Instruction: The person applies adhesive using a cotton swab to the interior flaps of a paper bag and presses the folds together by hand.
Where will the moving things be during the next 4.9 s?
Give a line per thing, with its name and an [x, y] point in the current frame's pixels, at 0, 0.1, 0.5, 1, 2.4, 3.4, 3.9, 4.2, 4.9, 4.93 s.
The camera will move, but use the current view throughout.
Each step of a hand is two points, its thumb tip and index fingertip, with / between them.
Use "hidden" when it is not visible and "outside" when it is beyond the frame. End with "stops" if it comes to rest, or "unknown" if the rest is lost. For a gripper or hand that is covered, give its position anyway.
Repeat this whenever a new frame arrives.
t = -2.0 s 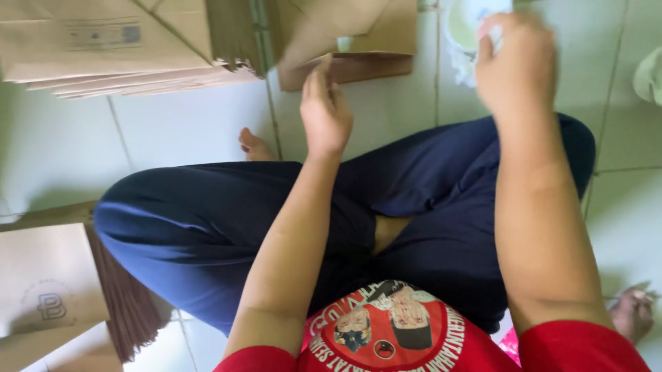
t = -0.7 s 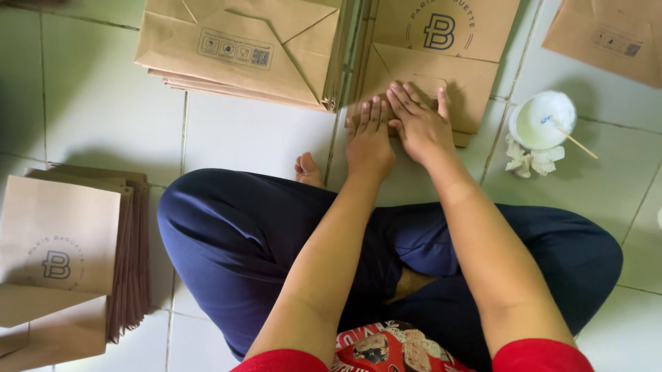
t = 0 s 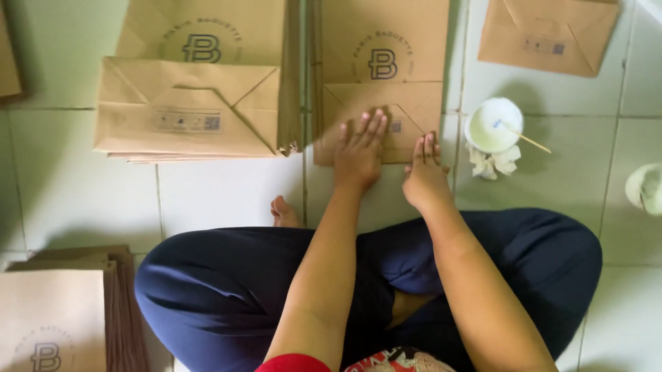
brown Paris Baguette paper bag: [383, 72] [381, 78] [379, 79] [383, 86] [168, 101] [140, 104] stops
left hand: [378, 151]/[383, 120] [372, 147]/[377, 115] [353, 140]/[361, 117] [327, 139]/[310, 127] [74, 109]/[85, 103] [224, 100]/[218, 71] [317, 132]/[315, 116] [313, 138]/[294, 111] [311, 131]/[291, 120] [311, 131]/[293, 121]
right hand: [408, 168]/[422, 140] [410, 167]/[423, 140] [431, 145]/[426, 135] [434, 128]/[445, 120] [272, 112]/[280, 79] [392, 73]/[391, 89] [421, 110]/[430, 91] [404, 116]/[417, 98] [414, 115]/[423, 113] [413, 115]/[422, 113]

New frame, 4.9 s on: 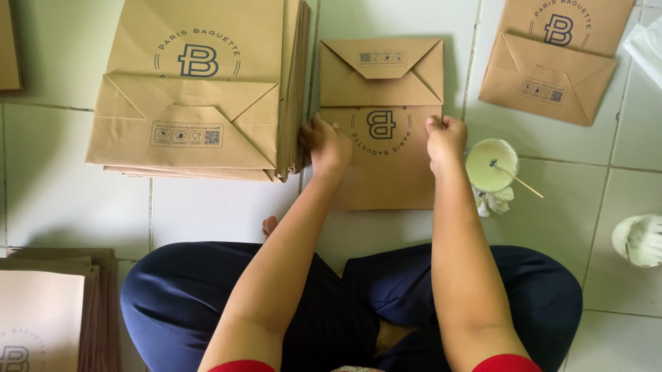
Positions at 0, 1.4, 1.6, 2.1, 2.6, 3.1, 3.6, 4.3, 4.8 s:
thin stack of brown paper bags: [381, 122] [454, 173] [426, 208] [395, 166] [393, 114] [401, 113] [394, 115] [396, 100] [396, 82]
left hand: [332, 126]/[315, 114] [414, 187]/[441, 220] [406, 174]/[435, 203] [370, 162]/[399, 183] [352, 123]/[391, 141] [346, 113]/[349, 117] [337, 126]/[330, 121] [375, 150]/[363, 132] [346, 181]/[358, 170]
right hand: [431, 120]/[439, 119] [432, 103]/[408, 86] [373, 182]/[352, 182] [362, 158]/[336, 118] [462, 136]/[487, 92] [451, 125]/[478, 92] [439, 126]/[466, 93] [397, 169]/[410, 124] [395, 192]/[394, 170]

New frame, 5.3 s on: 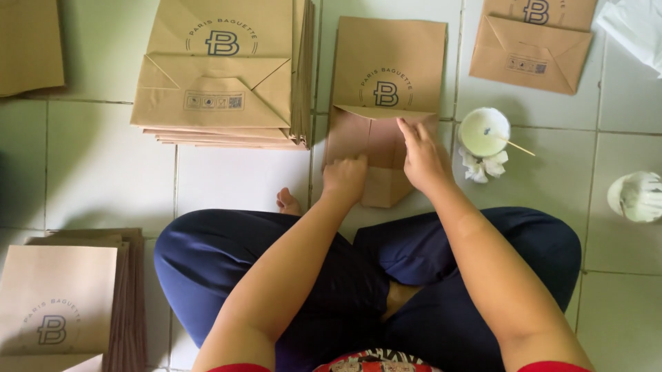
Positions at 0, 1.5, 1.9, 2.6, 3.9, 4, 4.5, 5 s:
thin stack of brown paper bags: [386, 103] [381, 107] [382, 111] [387, 114] [387, 118] [386, 119] [386, 126] [369, 135]
cotton swab glue stick: [511, 144] [511, 144] [511, 144] [511, 144] [494, 137] [495, 137] [417, 123] [349, 119]
left hand: [355, 174]/[359, 171] [359, 160]/[331, 141] [329, 149]/[324, 134] [340, 127]/[333, 121] [342, 129]/[333, 124] [343, 129]/[333, 124] [334, 129]/[329, 125] [333, 125]/[318, 121]
right hand: [413, 151]/[401, 121] [355, 136]/[346, 126] [345, 139]/[336, 139] [532, 150]/[538, 154] [524, 136]/[511, 142] [528, 138]/[515, 143] [449, 114]/[441, 120] [361, 110]/[364, 117]

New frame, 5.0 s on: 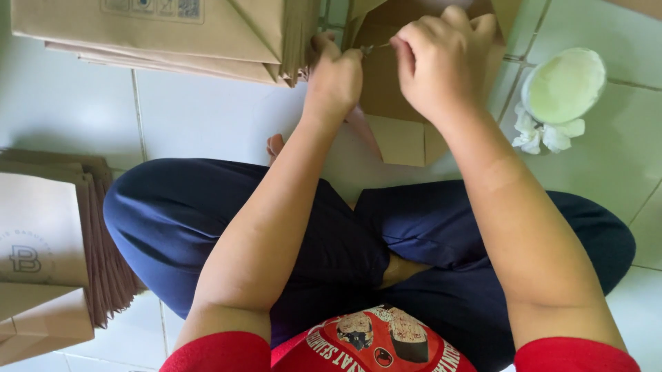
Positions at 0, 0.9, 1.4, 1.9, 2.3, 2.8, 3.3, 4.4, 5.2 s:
thin stack of brown paper bags: [403, 72] [406, 74] [406, 80] [407, 83] [407, 87] [412, 89] [412, 92] [417, 90] [447, 57]
cotton swab glue stick: [379, 45] [377, 78] [388, 46] [379, 71] [394, 46] [383, 90] [382, 78] [409, 52] [635, 92]
left hand: [354, 52]/[332, 39] [350, 54]/[333, 40] [351, 53]/[331, 38] [357, 47]/[335, 42] [353, 58]/[340, 46] [352, 57]/[340, 48] [355, 55]/[339, 44] [358, 55]/[341, 38] [389, 61]/[358, 43]
right hand: [400, 35]/[403, 47] [394, 58]/[397, 65] [414, 32]/[411, 51] [400, 57]/[403, 66] [423, 38]/[419, 55] [402, 69]/[407, 78] [401, 63]/[406, 73] [447, 42]/[446, 55] outside/[654, 111]

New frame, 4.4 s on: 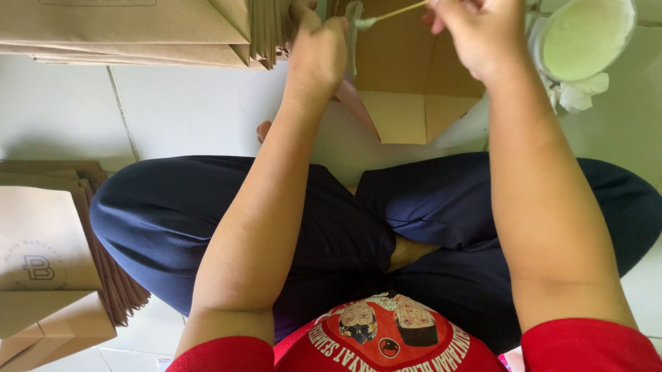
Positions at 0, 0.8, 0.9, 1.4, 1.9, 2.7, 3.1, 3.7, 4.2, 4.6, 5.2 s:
thin stack of brown paper bags: [409, 57] [442, 15] [443, 17] [442, 13] [441, 13] [444, 13] [447, 13] [435, 17] [452, 24] [448, 29] [448, 35]
cotton swab glue stick: [395, 12] outside [659, 30] [634, 32] [624, 42] [643, 51] outside [638, 34] [511, 11] [480, 7] [469, 15]
left hand: [338, 23]/[319, 4] [374, 26]/[339, 9] [373, 29]/[340, 13] [377, 36]/[351, 16] [376, 38]/[350, 16] [373, 38]/[345, 17] [374, 35]/[343, 16] [370, 33]/[335, 11] [392, 29]/[354, 8] stops
right hand: outside/[438, 12] outside outside outside/[654, 55] outside/[660, 55] outside outside outside [556, 3]/[553, 14] [515, 4]/[525, 23] [501, 12]/[505, 22]

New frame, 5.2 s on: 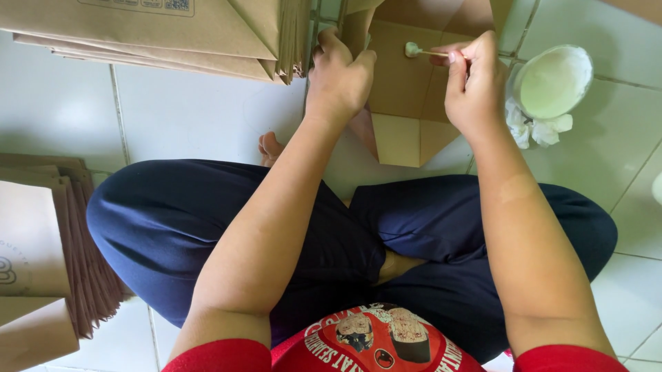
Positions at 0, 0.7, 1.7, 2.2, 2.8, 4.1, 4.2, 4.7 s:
thin stack of brown paper bags: [414, 67] [417, 70] [418, 76] stops
cotton swab glue stick: [431, 53] [421, 85] [427, 66] [443, 44] [419, 79] [417, 90] [417, 87] [437, 48]
right hand: [457, 53]/[460, 62] [447, 60]/[457, 69] [458, 51]/[464, 61] [475, 38]/[488, 50] [440, 59]/[453, 71] [437, 64]/[448, 74] [438, 63]/[450, 73] [466, 42]/[477, 56]

